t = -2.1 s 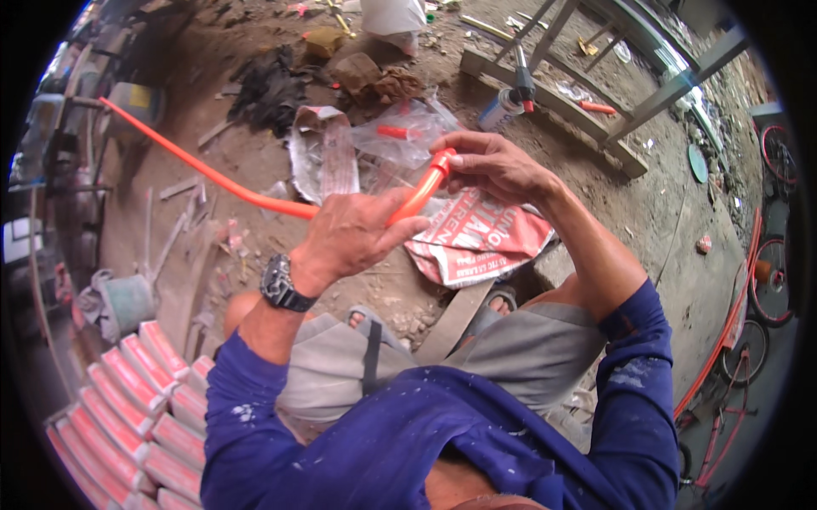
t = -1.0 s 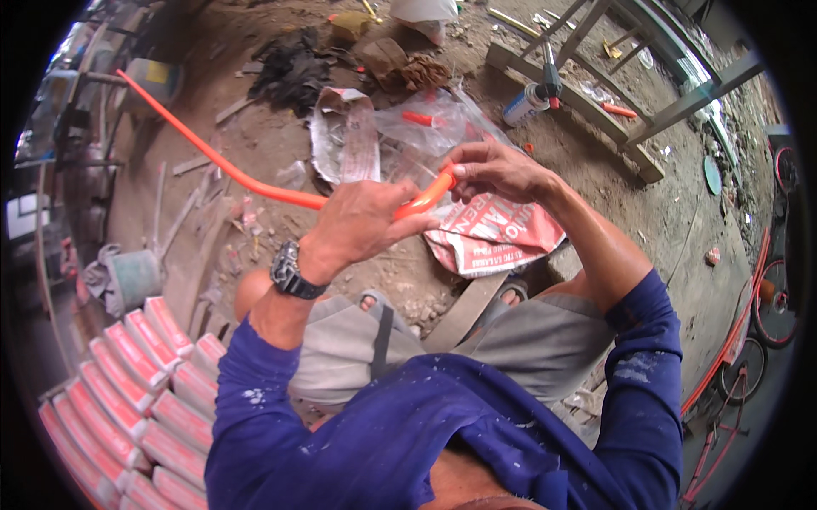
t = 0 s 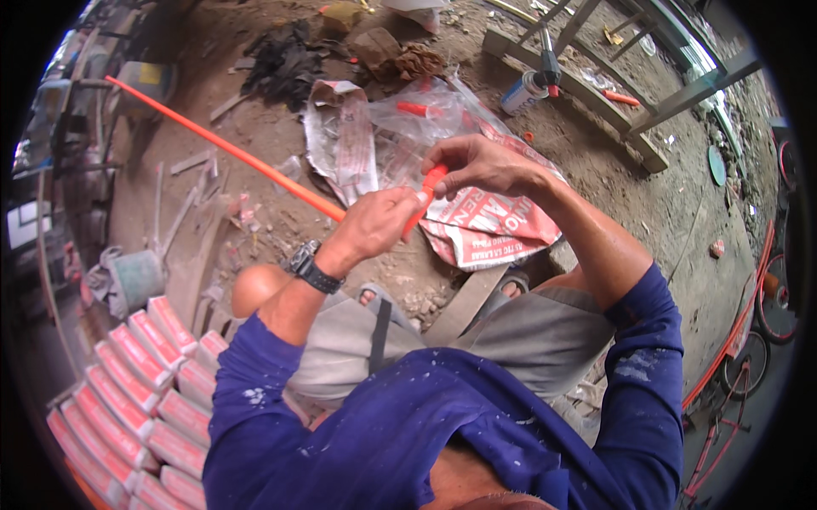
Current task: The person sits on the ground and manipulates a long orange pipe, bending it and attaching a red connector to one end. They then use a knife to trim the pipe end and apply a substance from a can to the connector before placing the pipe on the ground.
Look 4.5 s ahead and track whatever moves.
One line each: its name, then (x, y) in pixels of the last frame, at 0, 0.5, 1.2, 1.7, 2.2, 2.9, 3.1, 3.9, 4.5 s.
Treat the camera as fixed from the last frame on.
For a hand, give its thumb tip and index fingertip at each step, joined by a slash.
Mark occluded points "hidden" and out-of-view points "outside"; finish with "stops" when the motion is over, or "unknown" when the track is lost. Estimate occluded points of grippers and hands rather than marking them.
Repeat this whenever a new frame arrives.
long orange pipe: (262, 167) (260, 173) (254, 180) (251, 180) (214, 158) (214, 163) (214, 162) (212, 163) (210, 169)
left hand: (423, 198)/(419, 208) (421, 202)/(418, 225) (417, 210)/(419, 232) (418, 208)/(414, 233) (426, 202)/(420, 223) (435, 199)/(425, 219) (435, 197)/(426, 219) (433, 195)/(418, 224) (437, 204)/(424, 216)
right hand: (438, 188)/(424, 175) (437, 195)/(423, 180) (437, 194)/(423, 186) (437, 200)/(424, 189) (438, 198)/(427, 191) (439, 192)/(430, 187) (441, 192)/(430, 187) (447, 186)/(438, 183) (481, 176)/(488, 166)

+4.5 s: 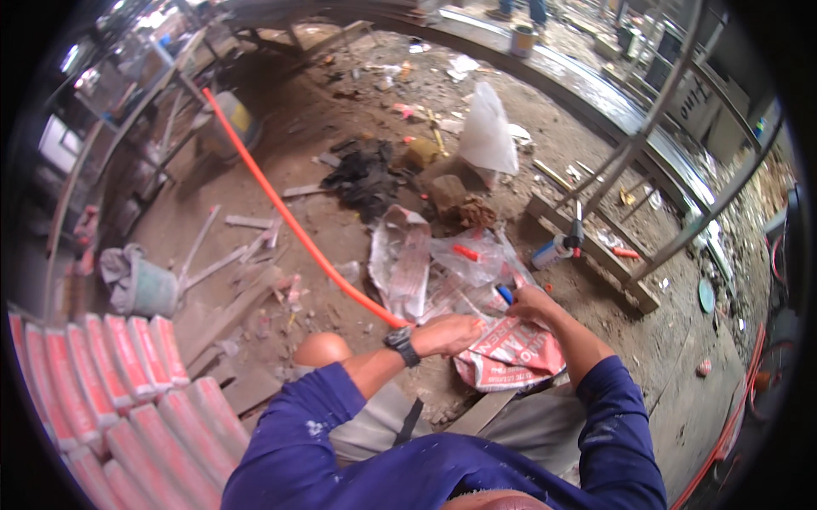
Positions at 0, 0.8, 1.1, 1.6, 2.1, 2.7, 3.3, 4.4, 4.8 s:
long orange pipe: (304, 238) (309, 234) (317, 225) (314, 212) (313, 205) (304, 230) (306, 226) (298, 227) (298, 224)
red and white printed sack: (506, 347) (502, 348) (497, 331) (497, 331) (497, 331) (497, 331) (497, 331) (497, 331) (495, 324)
left hand: (481, 329)/(466, 337) (491, 330)/(481, 338) (498, 328)/(493, 332) (494, 308)/(493, 306) (493, 307)/(491, 306) (435, 300)/(422, 301) (415, 299)/(408, 292) (402, 284)/(394, 299) (397, 292)/(387, 307)
right hand: (511, 315)/(517, 309) (510, 284)/(514, 280) (561, 269)/(565, 272) (544, 343)/(544, 355) (525, 346)/(526, 357) (507, 344)/(508, 354) (420, 260)/(425, 268) (450, 253)/(458, 258) (506, 329)/(507, 335)

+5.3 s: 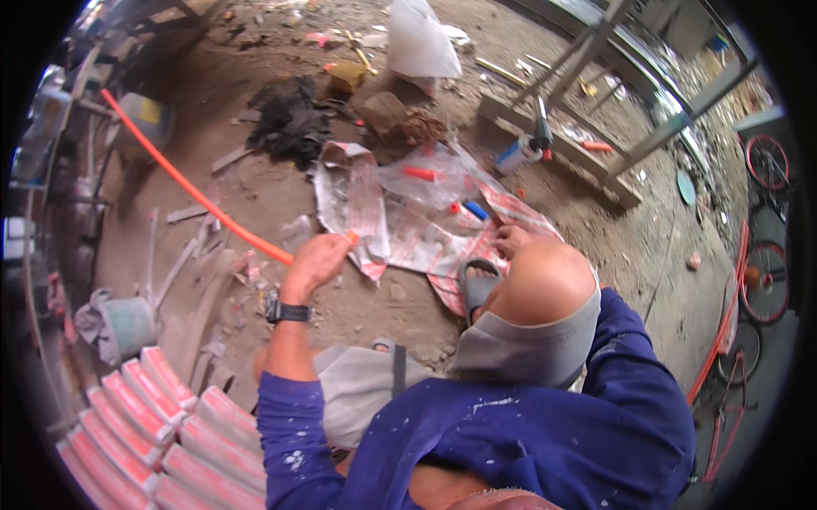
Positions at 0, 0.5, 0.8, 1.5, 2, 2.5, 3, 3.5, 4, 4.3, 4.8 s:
long orange pipe: (214, 212) (189, 223) (204, 218) (200, 218) (205, 206) (215, 195) (218, 201) (227, 180) (209, 177) (204, 189) (206, 204)
left hand: (354, 242)/(345, 260) (354, 250)/(342, 281) (362, 238)/(355, 251) (359, 251)/(353, 253) (348, 249)/(336, 268) (348, 245)/(340, 261) (346, 252)/(339, 269) (343, 261)/(340, 271) (325, 301)/(323, 294) (333, 302)/(332, 292) (348, 309)/(344, 298)
right hand: (493, 254)/(496, 256) (490, 225)/(492, 224) (492, 225)/(495, 223) (491, 230)/(493, 226) (476, 206)/(479, 204) (489, 247)/(489, 245) (472, 205)/(474, 205) (489, 94)/(489, 96) (492, 88)/(497, 87) (497, 93)/(498, 94) (486, 89)/(492, 85)

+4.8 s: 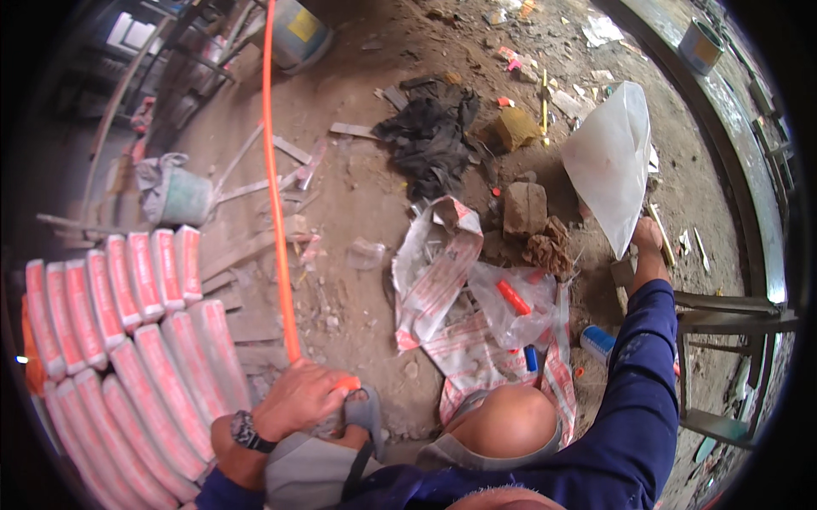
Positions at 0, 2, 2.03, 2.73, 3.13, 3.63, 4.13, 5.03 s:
long orange pipe: (274, 204) (274, 244) (271, 241) (274, 210) (277, 206) (279, 210) (274, 212) (268, 216)
thin dark saw blade: hidden (605, 319) (601, 341) (428, 292) (408, 315) (423, 330) (378, 316) (371, 317)
left hand: (343, 395)/(349, 380) (364, 324)/(362, 330) (365, 322)/(364, 329) (373, 306)/(377, 302) (369, 302)/(374, 300) (375, 301)/(368, 308) (365, 303)/(357, 310) (358, 304)/(350, 310)
right hand: (638, 227)/(645, 226) (611, 287)/(601, 285) (594, 304)/(583, 302) (426, 296)/(425, 285) (405, 330)/(407, 311) (418, 356)/(426, 334) (381, 346)/(386, 320) (374, 344)/(376, 317)

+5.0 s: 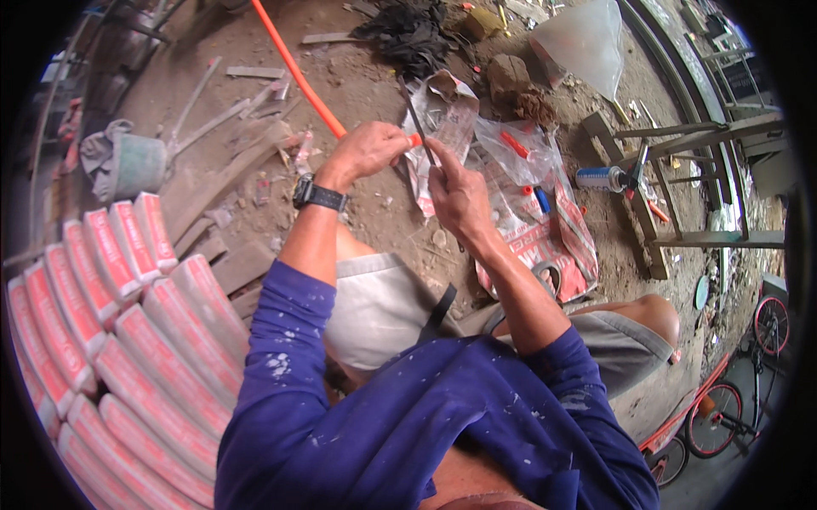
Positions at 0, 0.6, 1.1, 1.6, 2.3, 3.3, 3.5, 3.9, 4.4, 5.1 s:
long orange pipe: (299, 76) (300, 78) (282, 85) (280, 83) (283, 82) (291, 83) (290, 85) (290, 86) (291, 90) (304, 83)
thin dark saw blade: (428, 147) (418, 144) (411, 139) (394, 132) (398, 127) (402, 114) (403, 113) (404, 120) (407, 124) (418, 127)
left hand: (407, 143)/(392, 159) (419, 138)/(398, 149) (404, 148)/(391, 141) (394, 143)/(381, 143) (397, 139)/(385, 142) (403, 135)/(394, 138) (404, 133)/(396, 137) (405, 134)/(394, 138) (404, 137)/(396, 143) (410, 137)/(401, 141)
right hand: (435, 175)/(433, 145) (435, 187)/(426, 154) (432, 182)/(419, 148) (415, 178)/(405, 141) (419, 170)/(410, 137) (419, 157)/(413, 123) (421, 150)/(416, 119) (428, 167)/(418, 133) (433, 177)/(419, 143) (442, 181)/(430, 145)

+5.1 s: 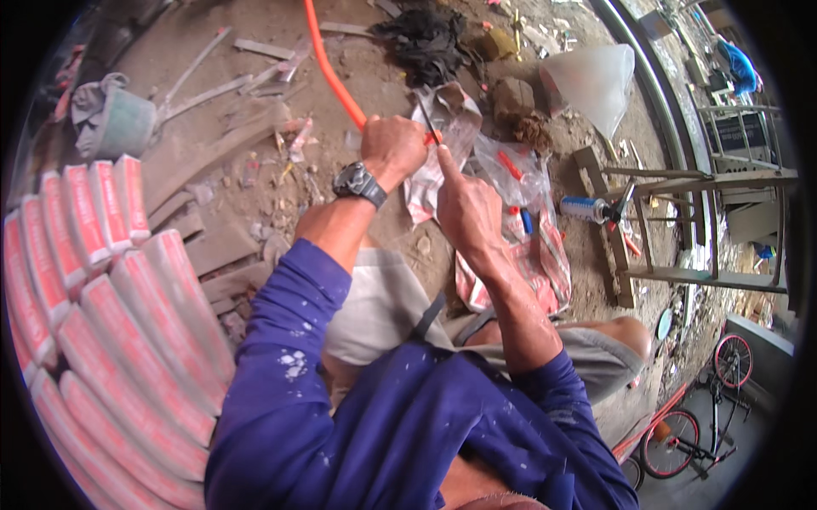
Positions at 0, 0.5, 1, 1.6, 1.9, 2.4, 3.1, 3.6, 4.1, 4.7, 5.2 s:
long orange pipe: (325, 69) (346, 70) (354, 75) (355, 78) (345, 81) (359, 83) (363, 85) (361, 85) (361, 85) (359, 85) (339, 81)
thin dark saw blade: (434, 135) (449, 131) (447, 140) (446, 140) (437, 147) (442, 125) (445, 127) (447, 150) (447, 133) (450, 156) (443, 149)
left hand: (420, 142)/(409, 145) (439, 141)/(427, 141) (439, 151)/(427, 152) (443, 154)/(426, 153) (429, 150)/(413, 154) (439, 151)/(424, 155) (440, 152)/(425, 154) (446, 152)/(427, 155) (444, 157)/(430, 158) (437, 157)/(426, 159) (426, 145)/(413, 146)
right hand: (448, 191)/(442, 154) (461, 182)/(456, 143) (461, 188)/(455, 154) (461, 187)/(454, 158) (452, 197)/(447, 169) (449, 162)/(445, 132) (452, 168)/(447, 139) (459, 197)/(455, 168) (459, 177)/(453, 147) (463, 210)/(458, 183) (468, 208)/(465, 172)

